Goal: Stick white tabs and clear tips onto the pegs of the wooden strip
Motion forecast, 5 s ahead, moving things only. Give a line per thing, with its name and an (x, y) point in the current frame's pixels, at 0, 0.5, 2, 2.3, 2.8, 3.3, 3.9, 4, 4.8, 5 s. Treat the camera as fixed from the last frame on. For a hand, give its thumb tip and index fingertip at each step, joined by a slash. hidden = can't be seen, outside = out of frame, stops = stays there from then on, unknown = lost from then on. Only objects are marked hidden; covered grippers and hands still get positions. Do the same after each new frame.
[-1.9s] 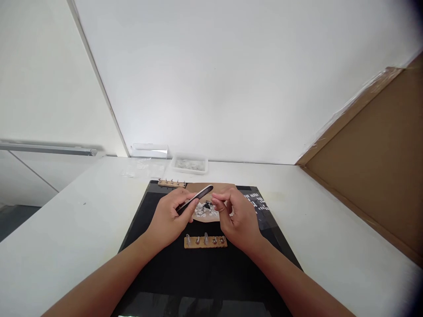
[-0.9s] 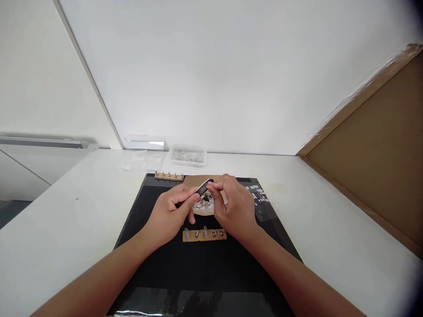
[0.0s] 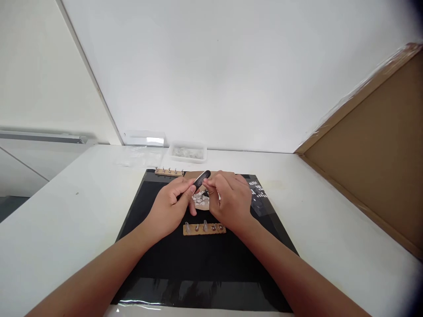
left hand: (196, 187)/(206, 189) (197, 188)/(196, 181) (203, 191)/(206, 189) (201, 193)/(204, 193) (203, 193)/(207, 197) (202, 193)/(206, 198) (200, 194)/(204, 201) (198, 194)/(201, 203) (201, 195)/(206, 201) (201, 195)/(206, 200)

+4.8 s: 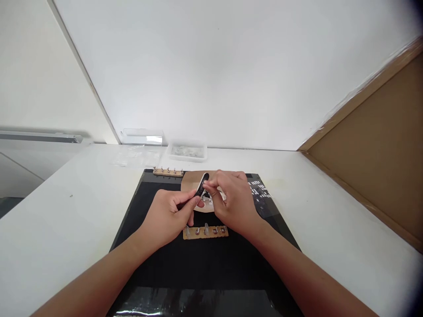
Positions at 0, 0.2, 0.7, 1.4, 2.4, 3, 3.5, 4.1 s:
black nail file: (197, 193) (199, 191) (197, 192) (196, 194) (187, 190) (174, 189) (172, 188) (170, 181)
clear nail tip: (204, 184) (209, 175) (205, 181) (205, 183) (211, 177) (212, 183) (207, 191) (203, 192)
left hand: (200, 197)/(206, 202) (201, 196)/(206, 201) (201, 195)/(206, 200) (201, 198)/(206, 206) (191, 191)/(196, 183) (177, 191)/(178, 185) (177, 188)/(174, 188) (175, 177)/(177, 162)
right hand: (208, 181)/(213, 190) (213, 178)/(216, 187) (209, 182)/(215, 193) (211, 182)/(218, 194) (212, 180)/(217, 186) (214, 185)/(215, 189) (211, 191)/(216, 195) (207, 192)/(210, 194)

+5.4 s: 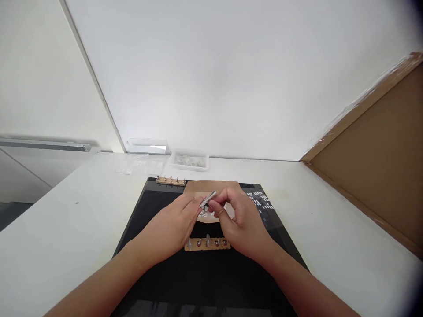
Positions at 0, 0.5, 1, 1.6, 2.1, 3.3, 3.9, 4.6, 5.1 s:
black nail file: (202, 203) (204, 204) (198, 196) (201, 201) (205, 203) (204, 203) (205, 203) (203, 198) (175, 202)
clear nail tip: (209, 203) (207, 205) (216, 194) (210, 200) (211, 201) (211, 200) (208, 204) (209, 200) (205, 201)
left hand: (199, 212)/(210, 206) (195, 212)/(210, 198) (198, 204)/(207, 198) (200, 210)/(211, 194) (198, 214)/(213, 194) (197, 214)/(211, 200) (196, 213)/(212, 196) (195, 209)/(206, 193) (173, 205)/(176, 199)
right hand: (213, 201)/(215, 209) (212, 201)/(214, 208) (217, 192)/(221, 198) (213, 201)/(215, 205) (214, 200)/(216, 206) (215, 198)/(217, 205) (213, 199)/(216, 207) (211, 200)/(214, 207) (207, 202)/(211, 207)

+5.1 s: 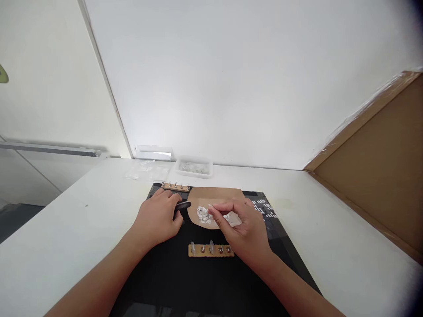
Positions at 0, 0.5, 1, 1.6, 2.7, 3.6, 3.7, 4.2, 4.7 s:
black nail file: (180, 207) (185, 211) (184, 214) (187, 218) (188, 220) (178, 207) stops
clear nail tip: (210, 207) (208, 210) (208, 216) (211, 223) (211, 234) (206, 244) (205, 244) stops
left hand: (178, 211)/(180, 205) (207, 210)/(211, 209) (210, 214)/(213, 211) (211, 219)/(213, 216) (212, 228)/(194, 224) (196, 198)/(180, 213) (196, 201)/(181, 214) (194, 201)/(181, 213) (190, 200)/(180, 213)
right hand: (211, 208)/(215, 213) (214, 210)/(222, 219) (218, 214)/(217, 224) (215, 223)/(221, 231) (208, 244)/(215, 233) (203, 256)/(208, 237) (201, 258)/(207, 239) (200, 260)/(206, 240) (202, 259)/(213, 239)

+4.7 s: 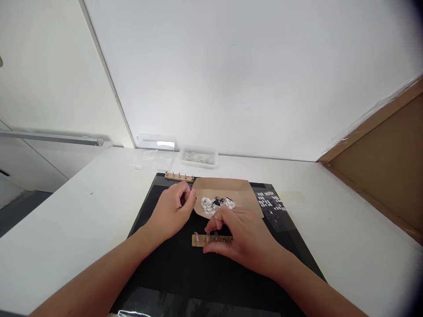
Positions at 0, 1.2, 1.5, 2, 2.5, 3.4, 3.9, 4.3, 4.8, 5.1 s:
black nail file: (183, 198) (186, 203) (186, 204) (187, 204) (186, 203) (183, 199) (182, 199) (174, 214) (176, 209) (176, 207)
left hand: (194, 190)/(184, 203) (197, 196)/(192, 190) (197, 196)/(192, 190) (199, 199)/(193, 190) (199, 198)/(194, 194) (197, 193)/(191, 195) (192, 189)/(187, 192) (188, 192)/(180, 200) (188, 215)/(177, 212) (188, 214)/(183, 216)
right hand: (205, 249)/(218, 230) (205, 247)/(212, 232) (204, 248)/(212, 235) (205, 249)/(213, 236) (205, 245)/(214, 248) (204, 245)/(214, 249) (210, 238)/(202, 238) (210, 233)/(201, 230) (219, 226)/(210, 213) (218, 225)/(209, 212)

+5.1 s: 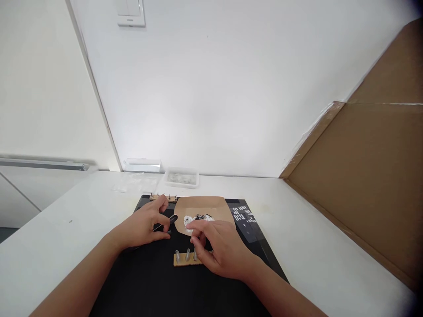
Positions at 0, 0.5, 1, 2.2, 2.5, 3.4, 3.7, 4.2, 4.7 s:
black nail file: (159, 227) (162, 223) (160, 227) (158, 251) (158, 246) (170, 216) (172, 212) (170, 209) (173, 208)
clear nail tip: hidden hidden (168, 236) (190, 232) (190, 225) (205, 206) (204, 206) (198, 214) (194, 220)
left hand: (170, 233)/(165, 236) (168, 233)/(173, 231) (169, 235)/(168, 237) (191, 232)/(193, 232) (187, 223)/(197, 221) (178, 215)/(181, 211) (178, 212)/(180, 206) (177, 207)/(181, 204) (180, 208)/(180, 212)
right hand: (195, 239)/(187, 227) (195, 244)/(185, 230) (199, 238)/(188, 229) (192, 235)/(189, 232) (200, 222)/(192, 217) (209, 206)/(204, 206) (209, 207)/(205, 208) (201, 213)/(203, 214) (197, 219)/(199, 221)

